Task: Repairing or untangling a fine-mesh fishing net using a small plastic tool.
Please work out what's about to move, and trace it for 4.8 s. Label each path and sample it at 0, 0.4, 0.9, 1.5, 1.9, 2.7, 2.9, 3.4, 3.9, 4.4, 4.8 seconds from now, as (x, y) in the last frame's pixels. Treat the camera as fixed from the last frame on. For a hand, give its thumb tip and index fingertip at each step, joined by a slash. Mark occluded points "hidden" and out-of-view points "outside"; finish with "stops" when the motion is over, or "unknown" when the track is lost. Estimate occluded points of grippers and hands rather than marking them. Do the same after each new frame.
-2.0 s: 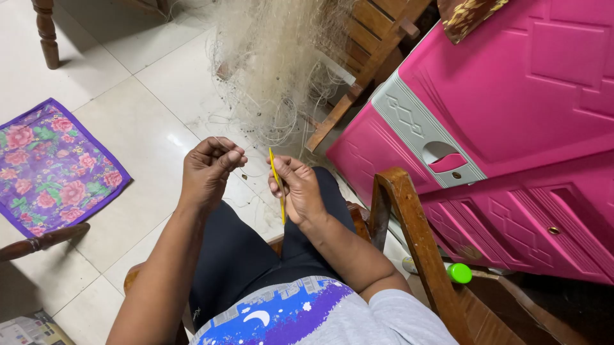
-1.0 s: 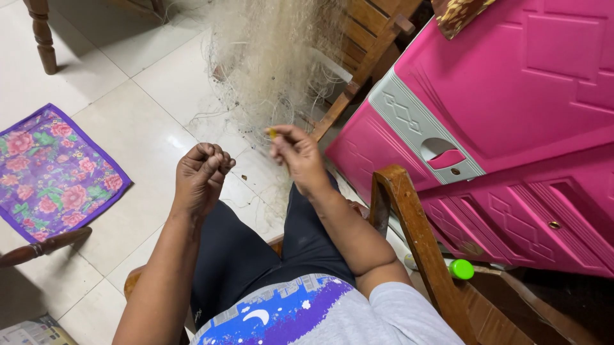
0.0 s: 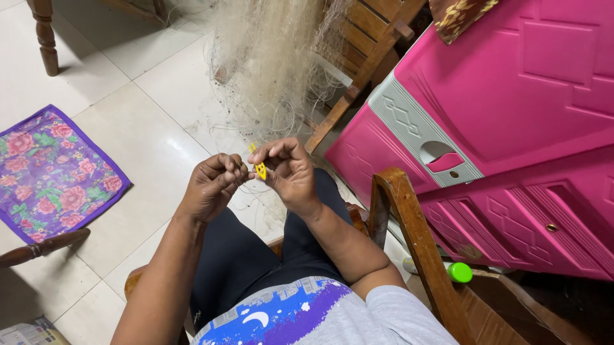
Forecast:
yellow plastic netting needle: (259, 168) (298, 187) (287, 177) (263, 177) (252, 168) (242, 213) (251, 221) (283, 185) (296, 182) (289, 190) (278, 171)
left hand: (238, 175)/(233, 169) (227, 163)/(221, 162) (235, 167)/(230, 163) (243, 169)/(237, 162) (241, 170)/(235, 164) (248, 165)/(240, 162) (250, 167)/(243, 164) (243, 164)/(235, 161) (226, 157)/(216, 155) (250, 171)/(230, 170) (230, 155)/(230, 157)
right hand: (258, 173)/(271, 156) (312, 204)/(315, 204) (277, 178)/(271, 174) (264, 180)/(254, 167) (250, 168)/(251, 162) (230, 251)/(227, 253) (241, 259)/(240, 264) (261, 184)/(261, 168) (277, 180)/(275, 175) (267, 190)/(263, 186) (281, 171)/(262, 149)

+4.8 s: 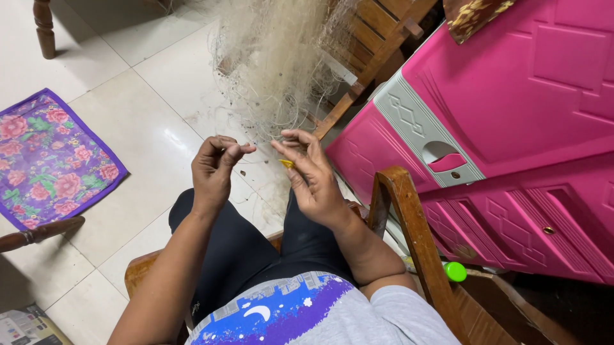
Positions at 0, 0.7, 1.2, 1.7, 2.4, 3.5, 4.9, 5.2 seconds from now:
yellow plastic netting needle: (288, 164) (298, 151) (282, 139) (265, 153) (277, 194) (355, 192) (264, 150) (255, 154)
left hand: (237, 146)/(236, 149) (240, 141)/(238, 145) (237, 143)/(238, 145) (249, 143)/(250, 145) (245, 143)/(246, 143) (227, 139)/(229, 139) (240, 153)/(241, 155) (238, 155)/(241, 156)
right hand: (290, 165)/(272, 142) (285, 147)/(270, 148) (267, 137)/(265, 139) (246, 161)/(241, 156) (286, 212)/(276, 209) (346, 195)/(337, 176) (268, 151)/(266, 147) (258, 152)/(257, 150)

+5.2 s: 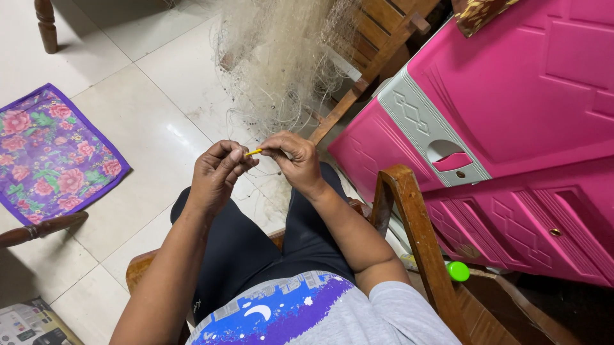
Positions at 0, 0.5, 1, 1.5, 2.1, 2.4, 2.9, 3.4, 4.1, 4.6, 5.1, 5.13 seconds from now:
yellow plastic netting needle: (256, 152) (252, 167) (306, 182) (374, 188) (353, 217) (276, 246) (260, 164) (270, 159) (366, 125) (249, 132) (251, 153) (251, 155)
left hand: (239, 152)/(242, 153) (250, 149)/(252, 151) (230, 142)/(230, 141) (226, 143)/(223, 141) (228, 142)/(228, 143) (246, 155)/(233, 148) (241, 151)/(229, 146) (226, 145)/(215, 143) (209, 136)/(201, 133) (232, 153)/(225, 148) (241, 158)/(234, 154) (241, 158)/(234, 154)
right hand: (259, 150)/(258, 148) (250, 160)/(246, 157) (289, 189)/(289, 166) (349, 193)/(340, 189) (328, 222)/(320, 224) (256, 257)/(246, 255) (265, 165)/(259, 142) (262, 162)/(258, 152) (377, 111)/(368, 97) (250, 134)/(250, 125) (253, 152)/(259, 146) (252, 155)/(259, 148)

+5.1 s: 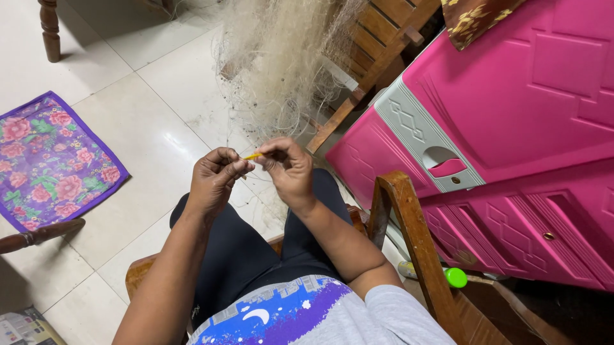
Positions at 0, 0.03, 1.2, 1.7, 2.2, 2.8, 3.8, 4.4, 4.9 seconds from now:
yellow plastic netting needle: (254, 156) (254, 158) (269, 240) (260, 155) (255, 169) (317, 164) (306, 235) (284, 145) (260, 153)
left hand: (243, 163)/(237, 159) (244, 163)/(237, 159) (253, 177)/(243, 168) (242, 164)/(232, 159) (250, 163)/(242, 160) (227, 151)/(218, 149) (263, 163)/(253, 164) (234, 149)/(236, 152) (245, 150)/(245, 152)
right hand: (256, 156)/(262, 150) (256, 158)/(262, 151) (259, 246)/(237, 219) (264, 155)/(262, 151) (256, 166)/(258, 162) (302, 168)/(303, 148) (280, 235)/(271, 230) (266, 143)/(270, 133) (242, 160)/(239, 153)

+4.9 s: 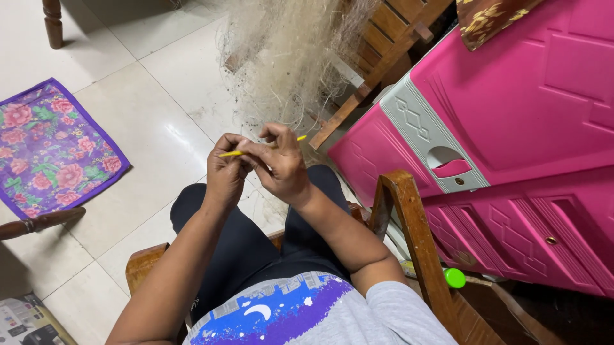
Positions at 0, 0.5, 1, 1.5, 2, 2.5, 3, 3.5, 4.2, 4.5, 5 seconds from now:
yellow plastic netting needle: (262, 147) (291, 178) (332, 187) (291, 180) (260, 160) (260, 161) (265, 187) (308, 190) (312, 158) (328, 151) (346, 127)
translucent fine-mesh fishing net: (285, 60) (284, 61) (283, 59) (285, 62) (284, 63) (285, 63) (284, 62) (285, 65) (296, 56) (298, 50) (293, 55)
left hand: (246, 143)/(246, 145) (236, 135)/(237, 137) (247, 151)/(247, 152) (255, 162)/(248, 155) (247, 161)/(243, 154) (250, 161)/(246, 155) (247, 155)/(242, 151) (242, 148)/(237, 144) (282, 145)/(281, 123) (268, 117)/(270, 106) (238, 128)/(242, 132)
right hand: (243, 154)/(240, 146) (294, 185)/(292, 176) (307, 172)/(298, 167) (303, 171)/(275, 156) (258, 159)/(257, 155) (261, 156)/(261, 155) (263, 203)/(269, 202) (283, 186)/(278, 174) (285, 154)/(283, 154) (304, 149)/(302, 154) (329, 119)/(326, 123)

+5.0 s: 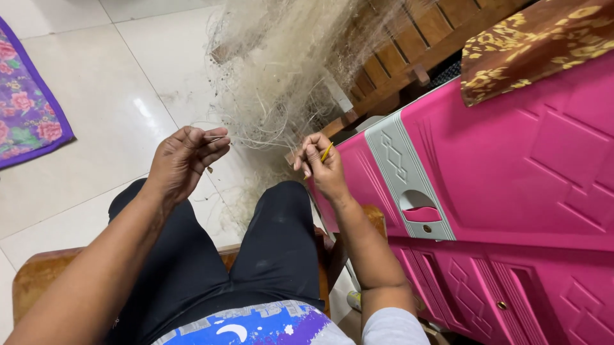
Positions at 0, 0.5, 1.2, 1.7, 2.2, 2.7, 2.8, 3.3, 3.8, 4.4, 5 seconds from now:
yellow plastic netting needle: (324, 155) (321, 161) (330, 165) (335, 164) (329, 167) (322, 171) (320, 173) (319, 176) (320, 178) (316, 178) (310, 181)
translucent fine-mesh fishing net: (282, 65) (286, 74) (288, 76) (293, 79) (294, 81) (297, 82) (298, 83) (302, 84) (302, 85) (297, 86) (297, 87)
left hand: (199, 130)/(204, 137) (207, 135)/(212, 139) (215, 136)/(216, 143) (223, 133)/(225, 140) (253, 157)/(250, 145) (247, 157)/(250, 164) (244, 161)/(246, 167) (241, 161)/(242, 165) (257, 166)/(243, 160) (248, 168)/(246, 165) (225, 163)/(227, 164)
right hand: (307, 143)/(303, 146) (305, 149)/(301, 153) (325, 144)/(322, 148) (316, 149)/(329, 157) (299, 154)/(319, 162) (295, 160)/(314, 166) (293, 164)/(311, 167) (299, 163)/(310, 171) (297, 166)/(303, 167) (290, 171)/(288, 158) (283, 176)/(283, 162)

